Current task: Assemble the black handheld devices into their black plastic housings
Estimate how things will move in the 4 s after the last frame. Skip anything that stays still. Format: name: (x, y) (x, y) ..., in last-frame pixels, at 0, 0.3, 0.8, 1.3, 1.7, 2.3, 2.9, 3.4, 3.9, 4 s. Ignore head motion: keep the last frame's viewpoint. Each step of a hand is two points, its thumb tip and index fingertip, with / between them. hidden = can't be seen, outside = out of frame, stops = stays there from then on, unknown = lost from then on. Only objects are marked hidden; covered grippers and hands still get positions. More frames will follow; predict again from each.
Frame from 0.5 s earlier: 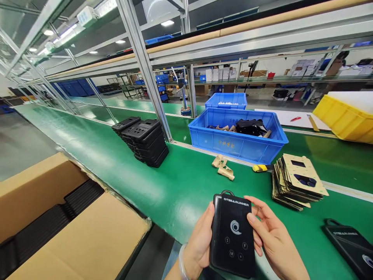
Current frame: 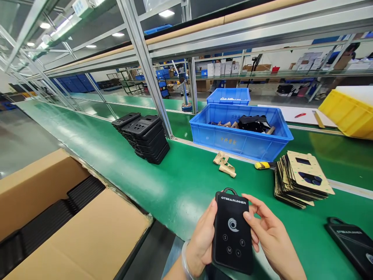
black plastic housing: (232, 232) (232, 230) (233, 229) (233, 228) (235, 232) (227, 224) outside outside stops
black faceplate with logo: (233, 232) (233, 230) (234, 230) (233, 229) (233, 233) (225, 223) outside outside outside outside
black faceplate with logo: (308, 172) (308, 172) (308, 172) (308, 172) (308, 172) (308, 172) (308, 172) (308, 172) (279, 204) (266, 213)
left hand: (217, 199)/(232, 200) (216, 199)/(231, 202) (214, 200)/(225, 193) (227, 209)/(220, 192) (229, 210)/(221, 194) (224, 201)/(215, 188) (248, 217)/(244, 203) (255, 233)/(251, 220) (239, 220)/(238, 204) (241, 225)/(237, 223)
right hand: (245, 212)/(242, 197) (243, 214)/(243, 195) (244, 212)/(244, 196) (244, 218)/(246, 199) (251, 207)/(241, 199) (238, 245)/(232, 220) outside (329, 196)/(322, 180) (316, 210)/(307, 191) (296, 212)/(285, 195)

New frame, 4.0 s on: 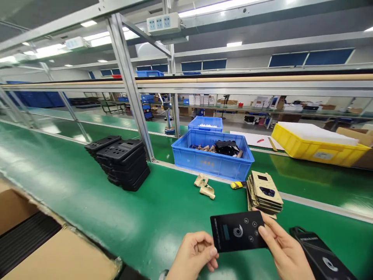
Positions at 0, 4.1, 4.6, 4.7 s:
black faceplate with logo: (239, 231) (258, 241) (212, 256) (211, 256)
black plastic housing: hidden (195, 230) (211, 257) (210, 257)
left hand: (219, 247)/(216, 248) (190, 215)/(194, 207) (196, 225)/(207, 221) (196, 225)/(207, 222)
right hand: (261, 226)/(253, 211) (253, 222)/(247, 210) (220, 226)/(216, 215) (219, 226)/(215, 216)

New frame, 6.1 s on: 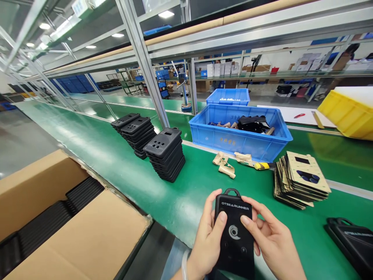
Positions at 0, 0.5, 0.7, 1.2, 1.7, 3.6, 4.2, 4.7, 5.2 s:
black faceplate with logo: (234, 236) (239, 241) (242, 245) (236, 232) outside outside stops
black plastic housing: (234, 235) (238, 240) (242, 244) (236, 231) outside outside stops
black plastic housing: (163, 142) (163, 142) (163, 142) (163, 142) (163, 142) (163, 142) (163, 142) (165, 129) (231, 225)
tan backing paper: hidden hidden hidden hidden hidden (243, 229) (220, 157) (230, 157) (230, 157)
left hand: (223, 211)/(219, 192) (229, 215)/(223, 196) (233, 217)/(226, 199) (228, 205)/(218, 189) (249, 217)/(243, 202) (237, 236)/(229, 237) (210, 161)/(215, 149) (176, 140)/(152, 119) (226, 203)/(229, 202)
right hand: (244, 215)/(242, 199) (263, 213)/(255, 197) (254, 211)/(244, 208) (248, 258)/(237, 229) outside unknown

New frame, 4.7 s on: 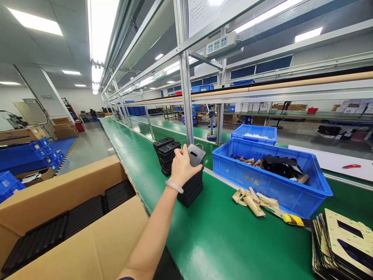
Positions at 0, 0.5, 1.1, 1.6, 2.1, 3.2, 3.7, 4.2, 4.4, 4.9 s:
black plastic housing: (194, 156) (246, 278) outside outside outside outside outside outside outside outside
left hand: (201, 167)/(186, 146) (241, 247)/(246, 248) (245, 253)/(260, 266) (241, 253)/(263, 272) (240, 254)/(260, 265) (250, 269)/(240, 233) (256, 270)/(242, 238) (257, 262)/(247, 235) (257, 258)/(255, 246) (268, 275)/(270, 274)

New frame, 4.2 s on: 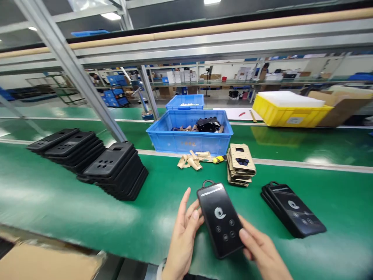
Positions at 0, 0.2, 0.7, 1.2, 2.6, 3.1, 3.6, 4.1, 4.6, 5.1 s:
black faceplate with logo: (220, 219) (289, 200) (289, 204) stops
black plastic housing: (220, 219) (288, 201) (288, 205) stops
black faceplate with logo: (241, 158) (241, 158) (241, 158) (241, 155) hidden hidden (254, 202) (205, 230) (200, 235) (201, 237)
black plastic housing: (108, 159) (108, 159) (108, 159) (108, 159) (108, 159) (116, 153) (162, 207) (197, 234) (198, 235) (199, 237)
left hand: (195, 207)/(189, 191) (195, 205)/(196, 195) (203, 211)/(206, 207) (200, 216)/(203, 206) (183, 189)/(187, 175) (125, 161)/(104, 146) (157, 190)/(167, 180) (187, 210)/(198, 207) (182, 210)/(205, 212) (182, 211)/(206, 211)
right hand: (243, 227)/(232, 212) (308, 213)/(297, 203) (290, 187)/(285, 181) (259, 171)/(250, 163) unknown

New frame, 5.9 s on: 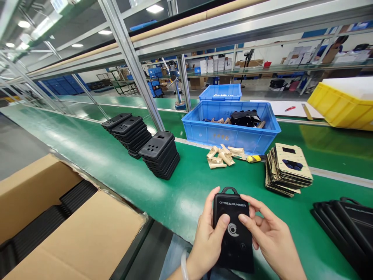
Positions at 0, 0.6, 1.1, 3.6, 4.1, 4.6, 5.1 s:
black faceplate with logo: (234, 233) (227, 228) (284, 214) hidden hidden (363, 223) (363, 223)
black plastic housing: (233, 232) (227, 227) (283, 214) hidden hidden (360, 223) (360, 223)
black faceplate with logo: (292, 160) (292, 160) (292, 160) hidden hidden (300, 219) (229, 231)
black plastic housing: (157, 144) (157, 144) (157, 144) (157, 144) (159, 139) (207, 205) (227, 230)
tan backing paper: hidden hidden hidden (204, 155) (198, 148) stops
left hand: (226, 213)/(217, 190) (217, 202)/(212, 188) (232, 207)/(221, 185) (213, 173)/(219, 160) (165, 148)/(149, 129) (201, 191)/(204, 184) (212, 201)/(226, 201)
right hand: (241, 214)/(240, 197) (257, 224)/(243, 210) (314, 242)/(298, 218) unknown

